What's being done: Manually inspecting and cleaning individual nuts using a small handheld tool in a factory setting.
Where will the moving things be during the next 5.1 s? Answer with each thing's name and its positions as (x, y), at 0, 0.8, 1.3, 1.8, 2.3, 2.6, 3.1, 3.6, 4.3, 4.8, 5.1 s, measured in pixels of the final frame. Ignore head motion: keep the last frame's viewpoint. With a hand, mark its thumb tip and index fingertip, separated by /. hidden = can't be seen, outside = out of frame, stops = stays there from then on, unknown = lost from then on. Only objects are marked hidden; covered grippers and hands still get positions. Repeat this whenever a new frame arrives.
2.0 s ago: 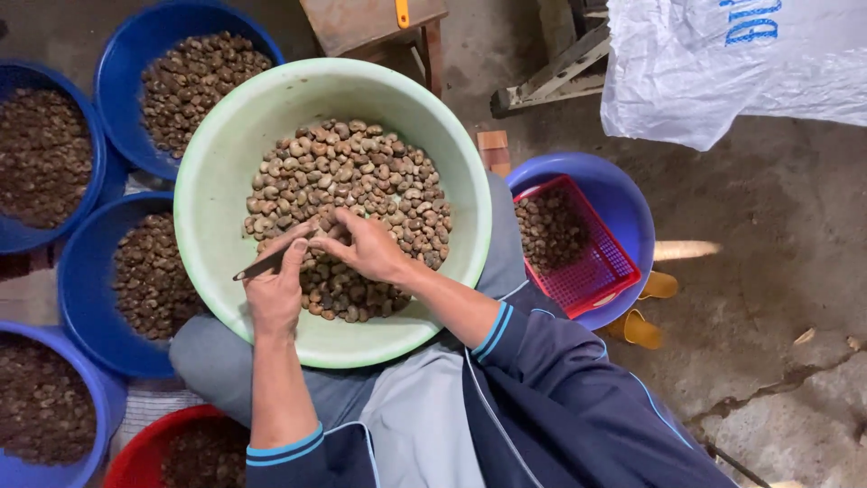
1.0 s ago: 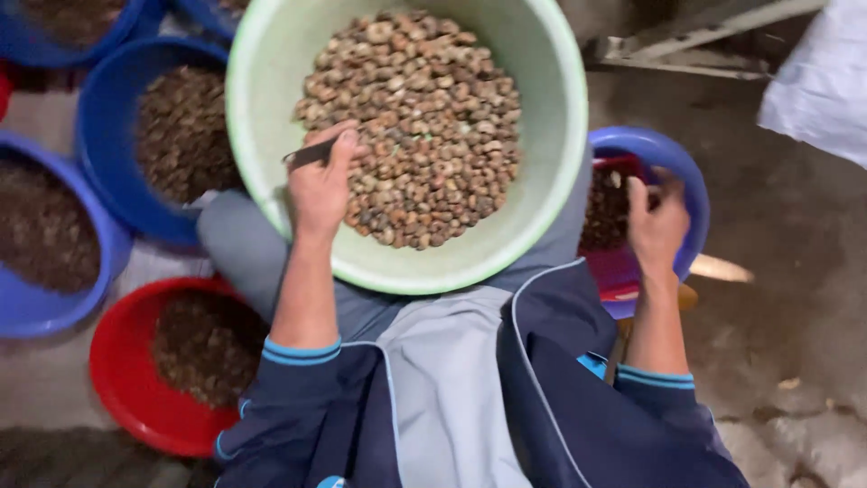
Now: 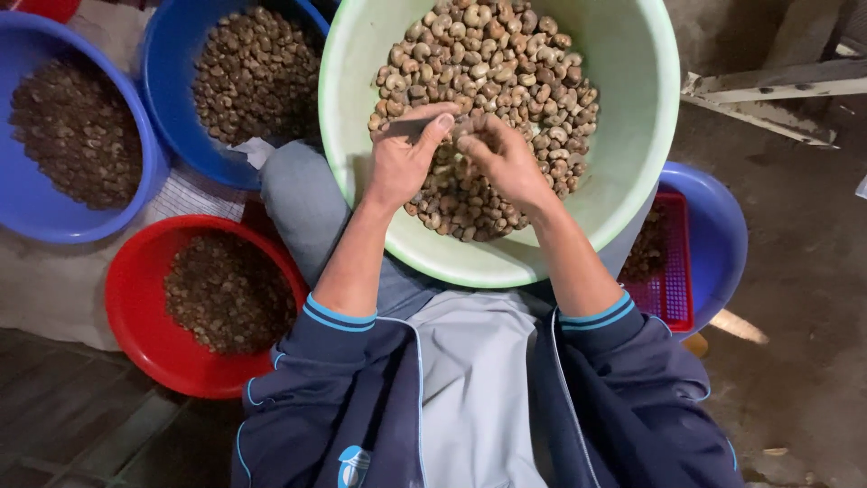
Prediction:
small dark-handled knife: (412, 127) (415, 128) (421, 133) (420, 133) (424, 134) (425, 134) (417, 134) (412, 122) (419, 122) (420, 124) (433, 138)
cashew nut: (461, 131) (466, 126) (469, 132) (475, 133) (473, 128) (471, 133) (528, 129) hidden hidden hidden hidden
left hand: (444, 116)/(454, 106) (452, 126)/(465, 116) (454, 127)/(468, 119) (461, 130)/(471, 119) (457, 128)/(471, 117) (457, 129)/(471, 118) (460, 129)/(467, 118) (449, 119)/(453, 104) (444, 118)/(452, 102) (447, 119)/(455, 103) (462, 126)/(474, 113)
right hand: (462, 142)/(462, 131) (466, 139)/(469, 108) (465, 143)/(470, 111) (472, 139)/(469, 108) (470, 141)/(472, 107) (473, 141)/(470, 112) (528, 145)/(523, 125) (716, 229)/(726, 220) (452, 184)/(449, 172) (465, 157)/(456, 149) (478, 129)/(469, 119)

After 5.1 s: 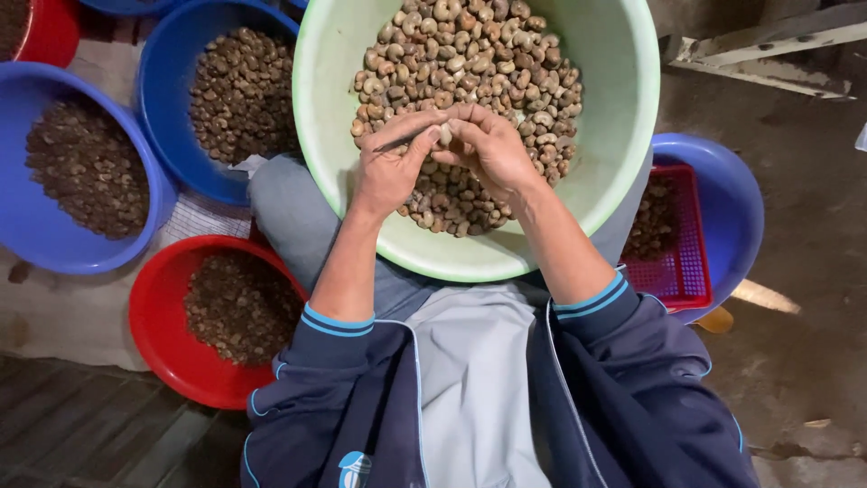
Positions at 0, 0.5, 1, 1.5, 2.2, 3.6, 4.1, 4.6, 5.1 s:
small dark-handled knife: (404, 140) (405, 138) (399, 138) (396, 141) (388, 141) (376, 129) (367, 128) (376, 125) (393, 135)
left hand: (430, 124)/(442, 110) (434, 125)/(447, 113) (427, 126)/(439, 115) (428, 128)/(437, 116) (426, 131)/(432, 118) (415, 120)/(418, 103) (400, 112)/(402, 93) (406, 114)/(407, 96) (428, 122)/(439, 111)
right hand: (454, 125)/(445, 116) (449, 128)/(447, 105) (443, 129)/(444, 105) (440, 133)/(443, 101) (441, 138)/(442, 104) (726, 197)/(733, 195) (484, 161)/(489, 144) (433, 174)/(432, 163) (442, 126)/(433, 112)

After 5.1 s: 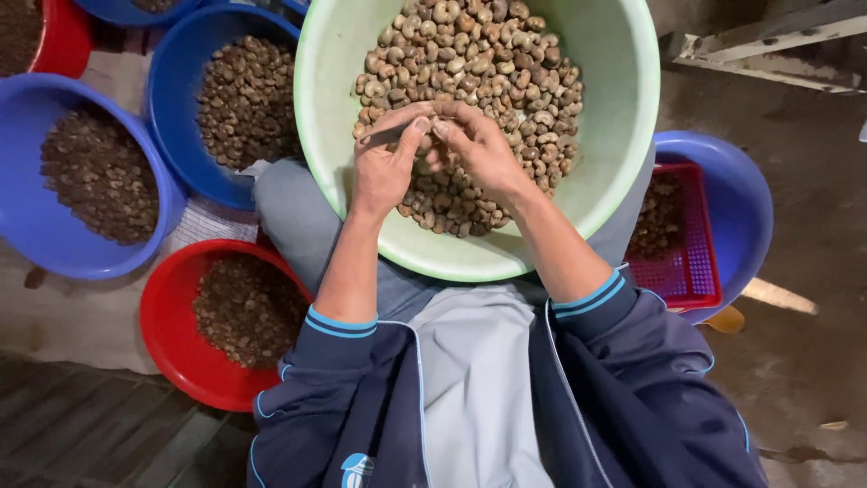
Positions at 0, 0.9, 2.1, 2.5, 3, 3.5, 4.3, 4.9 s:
cashew nut: (438, 126) (446, 128) (450, 120) (444, 122) (656, 138) hidden hidden hidden
left hand: (424, 120)/(435, 109) (430, 129)/(438, 117) (426, 123)/(433, 114) (427, 125)/(433, 115) (419, 120)/(421, 103) (414, 112)/(420, 101) (408, 114)/(412, 104) (429, 128)/(437, 115)
right hand: (439, 124)/(430, 112) (447, 136)/(445, 104) (445, 131)/(458, 107) (437, 134)/(451, 104) (633, 157)/(658, 126) (704, 182)/(720, 176) (433, 144)/(437, 132) (450, 129)/(447, 102)

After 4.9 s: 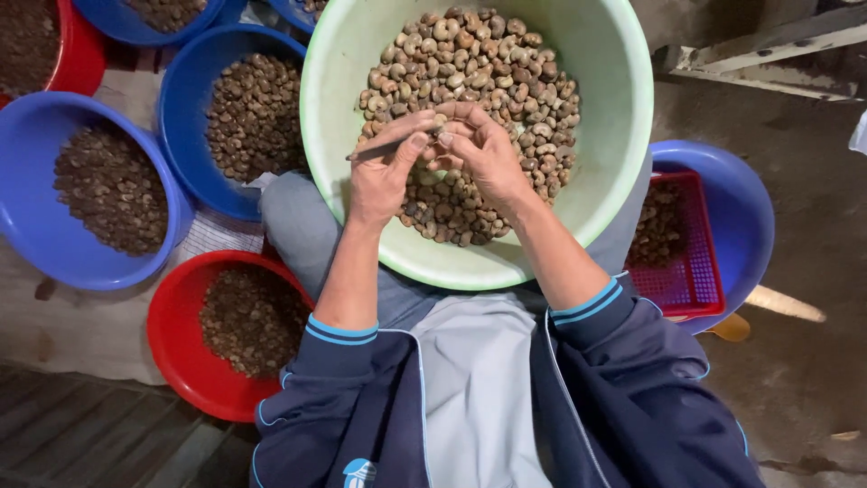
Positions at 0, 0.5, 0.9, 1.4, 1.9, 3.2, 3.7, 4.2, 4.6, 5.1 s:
small dark-handled knife: (385, 148) (386, 148) (386, 147) (376, 143) (382, 144) (379, 155) (367, 152) (376, 155) (373, 154) (368, 155)
cashew nut: (439, 125) (441, 126) (439, 132) (688, 166) hidden hidden hidden hidden hidden hidden
left hand: (422, 136)/(431, 124) (421, 134)/(428, 122) (418, 133)/(425, 122) (409, 133)/(411, 121) (413, 137)/(415, 121) (415, 137)/(418, 128) (407, 139)/(411, 130) (414, 145)/(418, 136) (410, 146)/(414, 135) (405, 145)/(410, 134)
right hand: (444, 137)/(440, 110) (442, 136)/(436, 109) (438, 143)/(434, 115) (679, 174)/(691, 156) (688, 156)/(710, 129) (430, 140)/(427, 113) (418, 155)/(422, 124) (422, 155)/(436, 134) (423, 157)/(441, 139) (421, 158)/(437, 144)

